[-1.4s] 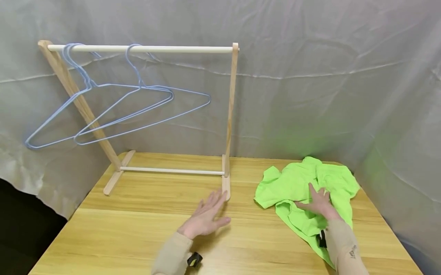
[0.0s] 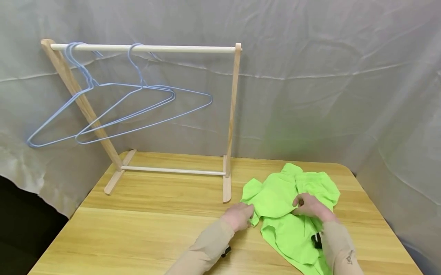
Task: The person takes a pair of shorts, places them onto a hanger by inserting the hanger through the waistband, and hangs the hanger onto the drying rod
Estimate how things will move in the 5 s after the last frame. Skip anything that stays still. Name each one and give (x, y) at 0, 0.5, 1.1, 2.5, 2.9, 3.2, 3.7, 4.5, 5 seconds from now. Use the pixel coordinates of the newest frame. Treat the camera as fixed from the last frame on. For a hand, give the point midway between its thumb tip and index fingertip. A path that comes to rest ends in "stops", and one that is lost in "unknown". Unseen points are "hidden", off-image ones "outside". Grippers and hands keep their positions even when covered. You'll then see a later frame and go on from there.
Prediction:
neon green shorts: (294, 208) (281, 214) (277, 218) (246, 223) (245, 223) (245, 223) (243, 225) (242, 220) (243, 224)
left hand: (251, 221) (250, 220) (244, 233) (191, 203) (215, 191) (224, 201) (218, 203) (203, 186) (207, 187)
right hand: (294, 209) (286, 213) (299, 191) (278, 202) (273, 196) (275, 202) (273, 205) (283, 198) (280, 199)

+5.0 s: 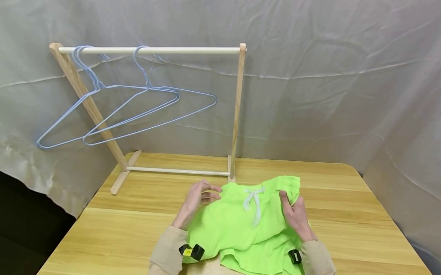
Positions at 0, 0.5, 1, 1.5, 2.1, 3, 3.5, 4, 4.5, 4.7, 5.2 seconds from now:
neon green shorts: (248, 225) (246, 229) (245, 228) (244, 223) (243, 223) (241, 221) (242, 218) (240, 219) (240, 226) stops
left hand: (212, 187) (225, 200) (215, 195) (217, 189) (209, 192) (199, 187) (200, 183) (193, 186) (199, 201) (200, 202) (192, 172)

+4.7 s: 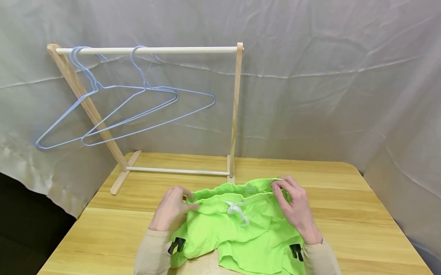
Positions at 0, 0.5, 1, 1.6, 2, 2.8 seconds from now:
left hand: (199, 202) (190, 172) (151, 130) (128, 99) (132, 97) (133, 92)

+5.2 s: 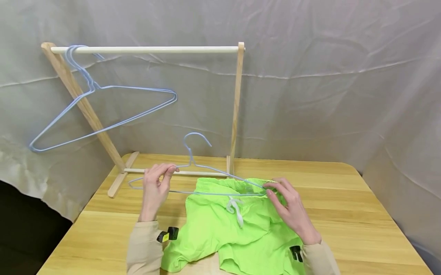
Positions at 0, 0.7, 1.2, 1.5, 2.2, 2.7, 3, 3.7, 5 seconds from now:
light blue wire hanger: (195, 176) (215, 185) (229, 191) (237, 194) (245, 197) (249, 199) (252, 201) (261, 197) (265, 194)
left hand: (178, 169) (198, 176) (215, 181) (221, 185) (230, 188) (235, 190) (237, 193) (238, 191) (242, 208)
right hand: (267, 190) (263, 191) (266, 195) (264, 194) (261, 189) (259, 192) (258, 196) (268, 191) (276, 188)

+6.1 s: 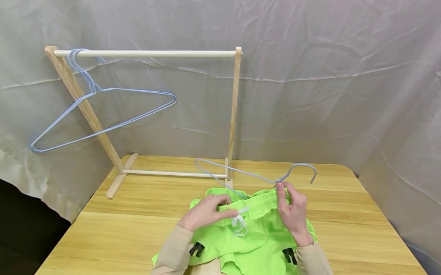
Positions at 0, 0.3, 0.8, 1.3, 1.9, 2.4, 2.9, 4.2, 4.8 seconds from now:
light blue wire hanger: (266, 192) (271, 191) (270, 193) (271, 193) (268, 195) (262, 199) (257, 203) (248, 207) (241, 200)
left hand: (234, 212) (221, 204) (211, 202) (207, 192) (187, 187) (184, 188) (199, 190) (227, 202) (219, 195)
right hand: (278, 186) (283, 185) (285, 187) (285, 187) (280, 191) (271, 195) (262, 198) (253, 197) (259, 195)

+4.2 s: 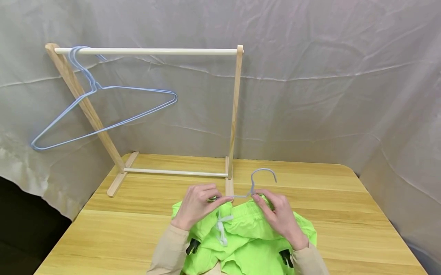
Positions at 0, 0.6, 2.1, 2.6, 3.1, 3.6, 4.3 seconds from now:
neon green shorts: (240, 236) (238, 234) (233, 229) (233, 228) (233, 228) (232, 227) (223, 222)
light blue wire hanger: (249, 206) (242, 200) (228, 188) (229, 188) (229, 188) (228, 187) (216, 178)
left hand: (228, 201) (220, 194) (205, 183) (203, 182) (203, 183) (202, 182) (189, 176)
right hand: (254, 197) (260, 195) (270, 189) (271, 191) (273, 189) (271, 189) (271, 182)

